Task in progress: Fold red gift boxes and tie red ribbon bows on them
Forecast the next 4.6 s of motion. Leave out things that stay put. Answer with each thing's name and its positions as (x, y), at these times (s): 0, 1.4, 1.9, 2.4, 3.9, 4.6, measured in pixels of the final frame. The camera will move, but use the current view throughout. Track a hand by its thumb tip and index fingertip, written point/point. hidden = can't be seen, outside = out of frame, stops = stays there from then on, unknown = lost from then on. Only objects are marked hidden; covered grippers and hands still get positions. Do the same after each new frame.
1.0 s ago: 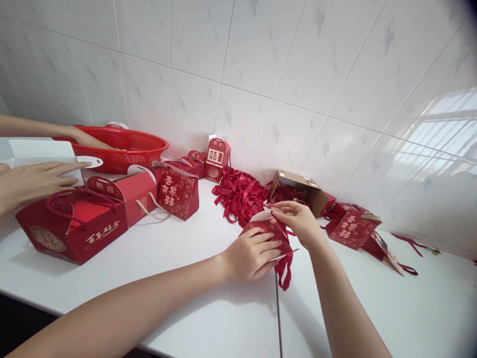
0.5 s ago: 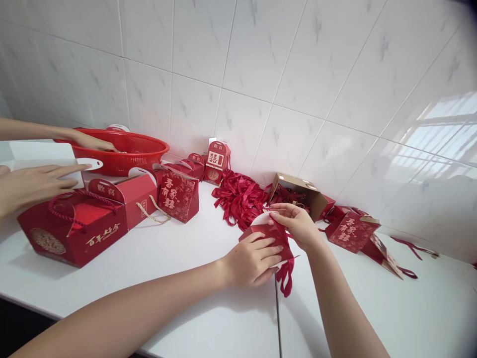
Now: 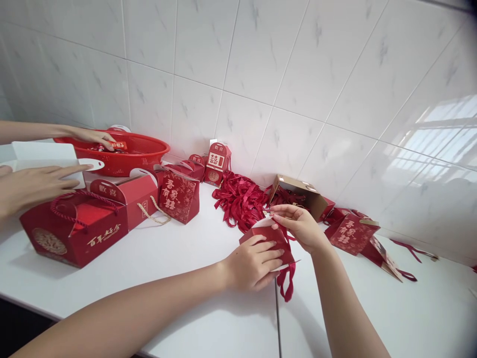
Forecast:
small red gift box: (270, 245) (252, 259) (249, 256) (250, 252) (249, 258) (250, 259)
red satin ribbon: (287, 261) (311, 228) (285, 238) hidden (260, 238) (261, 236)
left hand: (277, 273)/(285, 264) (236, 242)/(232, 246) (205, 213)/(197, 223) unknown
right hand: (275, 216)/(272, 210) (397, 199)/(411, 195) (374, 248)/(392, 251) (335, 254)/(328, 249) (275, 243)/(284, 255) (288, 247)/(282, 252)

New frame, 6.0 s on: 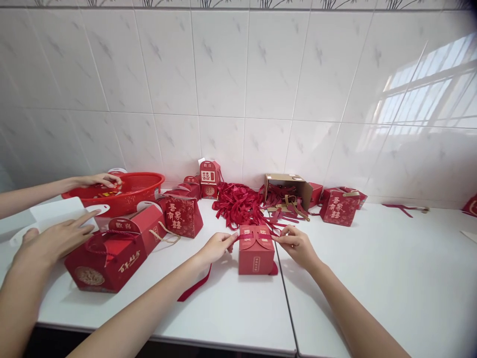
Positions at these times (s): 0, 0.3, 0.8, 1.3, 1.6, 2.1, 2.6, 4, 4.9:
small red gift box: (256, 253) (257, 252) (257, 253) (257, 251) (257, 251) (257, 251) (257, 251) (258, 258) (251, 265)
red satin ribbon: (255, 235) (256, 235) (255, 236) (256, 227) (256, 226) (256, 227) (257, 225) (279, 195) (261, 184)
left hand: (240, 232)/(232, 249) (237, 239)/(225, 255) (229, 246)/(217, 261) (211, 242)/(197, 256) (233, 256)/(221, 273) (234, 241)/(232, 225) (224, 222)/(224, 225) (250, 171)/(250, 171) (269, 184)/(256, 174)
right hand: (277, 239)/(270, 241) (279, 242)/(272, 244) (279, 244)/(273, 246) (282, 247)/(275, 249) (283, 259)/(289, 262) (283, 235)/(281, 231) (291, 225)/(293, 230) (282, 170)/(281, 172) (264, 182)/(262, 181)

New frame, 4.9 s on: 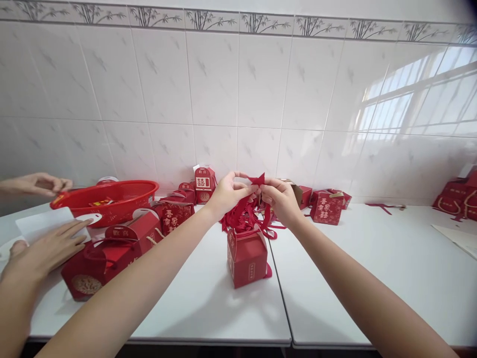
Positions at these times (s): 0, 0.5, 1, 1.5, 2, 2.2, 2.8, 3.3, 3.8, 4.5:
small red gift box: (248, 259) (246, 259) (245, 261) (244, 261) (246, 260) (246, 260) (241, 264) (242, 264) (242, 288) (243, 281)
red satin ribbon: (256, 187) (243, 205) (244, 210) (238, 210) (243, 226) (242, 243) (240, 246) (238, 249) (240, 251) (240, 247)
left hand: (262, 186)/(251, 178) (240, 193)/(245, 188) (243, 201)/(242, 184) (239, 201)/(241, 194) (205, 221)/(204, 199) (186, 265)/(194, 248) (236, 242)/(232, 241) (230, 255)/(223, 258) (243, 248)/(250, 256) (238, 253)/(249, 249)
right hand: (258, 185)/(256, 184) (262, 202)/(251, 205) (263, 209)/(252, 201) (260, 213)/(248, 209) (284, 213)/(281, 220) (303, 244)/(308, 247) (252, 244)/(251, 252) (266, 247)/(275, 257) (252, 247)/(257, 259) (251, 254)/(253, 258)

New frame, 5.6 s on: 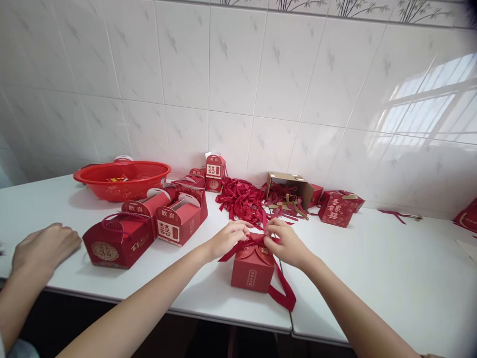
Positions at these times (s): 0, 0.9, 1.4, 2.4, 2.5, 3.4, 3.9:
small red gift box: (253, 266) (252, 264) (266, 249) (355, 221) (355, 221) hidden hidden
red satin ribbon: (254, 241) (253, 245) (264, 232) (359, 211) (359, 211) hidden hidden
small red gift box: (180, 221) (180, 221) (184, 217) (225, 252) (228, 251) (234, 257) (235, 257)
red satin ribbon: (285, 292) (285, 292) (285, 292) (285, 292) (265, 251) (263, 257) (250, 269)
left hand: (241, 233)/(246, 243) (232, 238)/(229, 244) (180, 210)/(164, 198) (208, 238)/(219, 217) (214, 236)/(221, 214) (241, 253)/(246, 244) (242, 254)/(249, 246)
right hand: (269, 240)/(270, 245) (278, 252)/(280, 249) (275, 264)/(276, 225) (263, 288)/(259, 279) (265, 283)/(266, 280) (266, 280)/(263, 274) (253, 255)/(266, 254)

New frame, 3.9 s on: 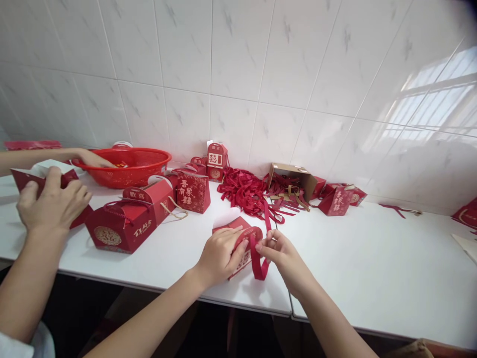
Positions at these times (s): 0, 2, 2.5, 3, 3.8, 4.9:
small red gift box: (240, 246) (235, 241) (230, 253) (232, 255) (242, 257) (244, 255)
red satin ribbon: (260, 259) hidden (244, 250) (250, 253) (257, 248) (258, 248)
left hand: (244, 243)/(251, 235) (248, 250)/(254, 236) (218, 226)/(212, 212) (224, 222)/(226, 221) (227, 229)/(227, 225) (233, 217)/(227, 231)

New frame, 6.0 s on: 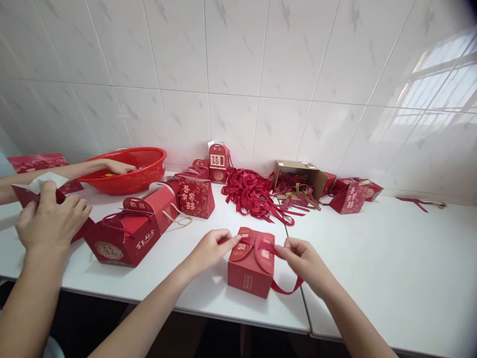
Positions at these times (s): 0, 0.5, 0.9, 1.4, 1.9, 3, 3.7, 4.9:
red satin ribbon: (265, 246) (260, 245) (258, 238) (255, 235) (254, 238) (271, 178) (255, 217) (261, 243)
left hand: (243, 237)/(229, 248) (237, 247)/(226, 256) (223, 261)/(217, 279) (213, 234)/(214, 224) (198, 235)/(201, 234) (274, 177)/(272, 192) (262, 199)/(263, 223) (255, 242)/(240, 234)
right hand: (274, 245)/(291, 260) (285, 244)/(296, 248) (292, 255)/(301, 272) (290, 251)/(289, 247) (303, 250)/(307, 251) (278, 185)/(273, 187) (281, 218)/(262, 220) (272, 248)/(268, 234)

